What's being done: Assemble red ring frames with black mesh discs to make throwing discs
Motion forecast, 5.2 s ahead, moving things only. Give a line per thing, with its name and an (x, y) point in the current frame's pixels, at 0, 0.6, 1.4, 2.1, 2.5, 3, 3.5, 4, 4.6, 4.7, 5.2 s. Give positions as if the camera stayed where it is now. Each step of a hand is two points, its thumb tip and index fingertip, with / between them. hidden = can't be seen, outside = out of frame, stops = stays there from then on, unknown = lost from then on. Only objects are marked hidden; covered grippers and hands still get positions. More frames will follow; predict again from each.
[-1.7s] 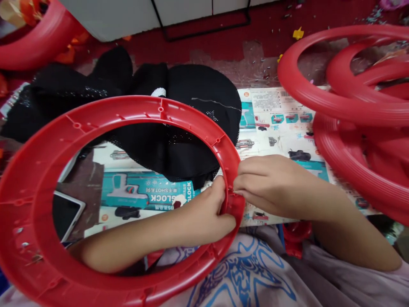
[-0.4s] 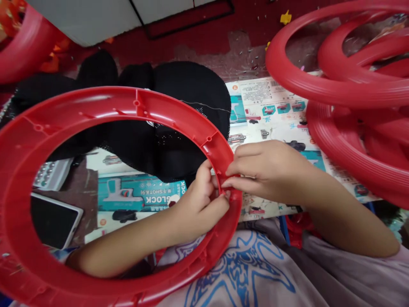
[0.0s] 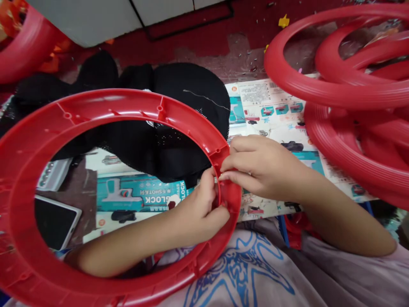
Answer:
red plastic ring frame half: (115, 200) (119, 205) (126, 198) (123, 208) (126, 209) (125, 208) (123, 205) (119, 207) (121, 209) (121, 209) (130, 207)
left hand: (227, 206)/(230, 176) (227, 195)/(226, 172) (237, 198)/(235, 182) (224, 214)/(229, 185) (229, 217)/(234, 193) (230, 184)/(226, 167) (227, 204)/(228, 181) (229, 188)/(226, 171) (228, 216)/(236, 194) (229, 216)/(236, 194) (241, 196)/(235, 166)
right hand: (223, 171)/(226, 175) (224, 174)/(228, 175) (230, 172)/(232, 181) (228, 173)/(225, 182) (229, 175)/(231, 183) (221, 178)/(229, 183) (224, 168)/(230, 169) (222, 171)/(231, 172) (228, 174)/(228, 181) (228, 175)/(229, 181) (225, 171)/(233, 178)

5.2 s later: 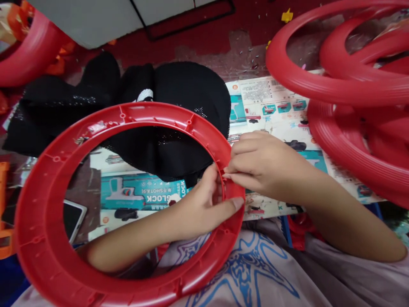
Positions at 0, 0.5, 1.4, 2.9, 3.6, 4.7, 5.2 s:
red plastic ring frame half: (130, 206) (130, 208) (123, 209) (127, 208) (132, 212) (129, 203) (140, 212)
left hand: (241, 196)/(235, 166) (227, 205)/(228, 183) (229, 204)/(227, 193) (230, 206)/(235, 193) (232, 214)/(234, 194) (233, 212)/(233, 193) (237, 189)/(234, 175)
right hand: (225, 171)/(233, 178) (230, 172)/(228, 175) (228, 176)/(228, 174) (229, 169)/(228, 172) (229, 174)/(238, 181) (227, 168)/(229, 171) (228, 169)/(229, 171)

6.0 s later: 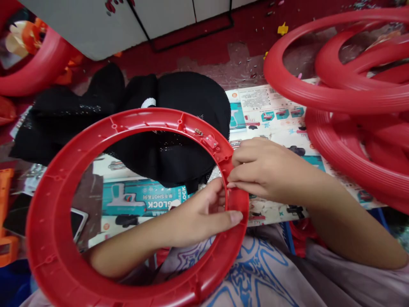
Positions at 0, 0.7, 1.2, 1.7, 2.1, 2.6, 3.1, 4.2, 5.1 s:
red plastic ring frame half: (138, 210) (134, 210) (139, 215) (136, 216) (141, 218) (141, 218) (140, 218) (136, 235) (133, 233)
left hand: (243, 211)/(242, 184) (229, 218)/(234, 194) (236, 189)/(229, 178) (232, 220)/(233, 196) (238, 197)/(236, 183) (235, 190)/(235, 177) (239, 209)/(244, 180) (242, 201)/(242, 181) (246, 218)/(245, 185)
right hand: (228, 182)/(235, 186) (229, 181)/(229, 185) (228, 179)/(228, 185) (231, 175)/(229, 181) (229, 174)/(232, 177) (232, 186)/(233, 189) (234, 169)/(230, 175) (237, 178)/(233, 181) (226, 196)/(228, 196)

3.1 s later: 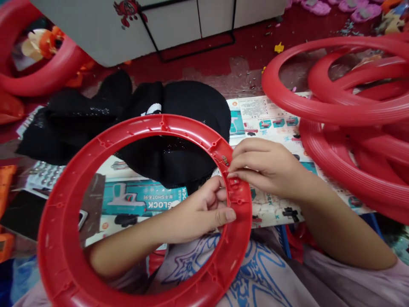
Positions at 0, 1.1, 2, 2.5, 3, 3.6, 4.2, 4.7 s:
red plastic ring frame half: (145, 214) (139, 231) (136, 229) (135, 228) (94, 212) (113, 210) (105, 231) (108, 226)
left hand: (237, 209)/(242, 182) (240, 200)/(240, 183) (243, 218)/(242, 186) (236, 211)/(234, 184) (217, 179)/(207, 155) (233, 179)/(218, 155) (229, 181)/(222, 164) (220, 163)/(217, 154)
right hand: (233, 171)/(229, 177) (235, 179)/(231, 183) (225, 196)/(226, 197) (234, 191)/(233, 199) (230, 212)/(207, 190) (221, 189)/(214, 182) (224, 194)/(223, 196) (233, 193)/(218, 181)

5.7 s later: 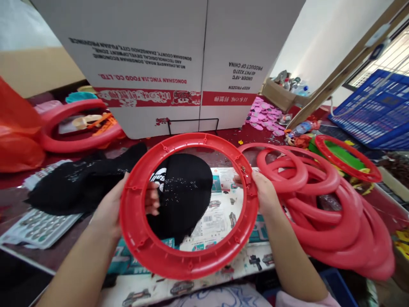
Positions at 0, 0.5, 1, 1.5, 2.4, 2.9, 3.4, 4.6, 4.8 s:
red plastic ring frame half: (190, 206) (159, 184) (136, 150) (167, 157) (164, 154) (162, 158) hidden outside (76, 179)
red plastic ring frame half: (272, 167) (269, 167) (237, 137) (205, 152) (194, 137) (208, 137) (229, 166) stops
black mesh disc with white logo: (174, 194) (174, 194) (174, 194) (174, 194) (174, 194) (174, 194) (174, 194) (160, 174) (215, 141)
left hand: (133, 175)/(155, 184) (87, 178)/(122, 185) (97, 182)/(119, 175) (184, 217)/(180, 192) (199, 236)/(188, 204) (191, 228)/(180, 198) unknown
right hand: (253, 170)/(238, 176) (234, 174)/(241, 167) (247, 194)/(239, 174) (200, 230)/(206, 189) (196, 232)/(200, 203) (204, 224)/(210, 197) (212, 188)/(211, 176) (171, 139)/(172, 142) (232, 114)/(214, 117)

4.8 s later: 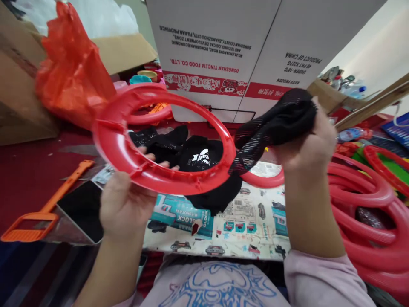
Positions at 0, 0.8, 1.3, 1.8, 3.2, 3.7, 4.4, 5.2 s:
red plastic ring frame half: (165, 140) (236, 195) (229, 201) (230, 197) (230, 192) stops
black mesh disc with white logo: (276, 126) (236, 219) (240, 231) (243, 220) (223, 186) (225, 182) (225, 184) (230, 183)
left hand: (126, 171)/(142, 154) (234, 215)/(235, 216) (248, 221)/(249, 230) (251, 204)/(256, 210) (217, 160)/(217, 160) (222, 166)/(227, 159) (222, 166)/(224, 159) (234, 148)/(231, 151)
right hand: (308, 100)/(286, 102) (246, 273)/(232, 261) unknown

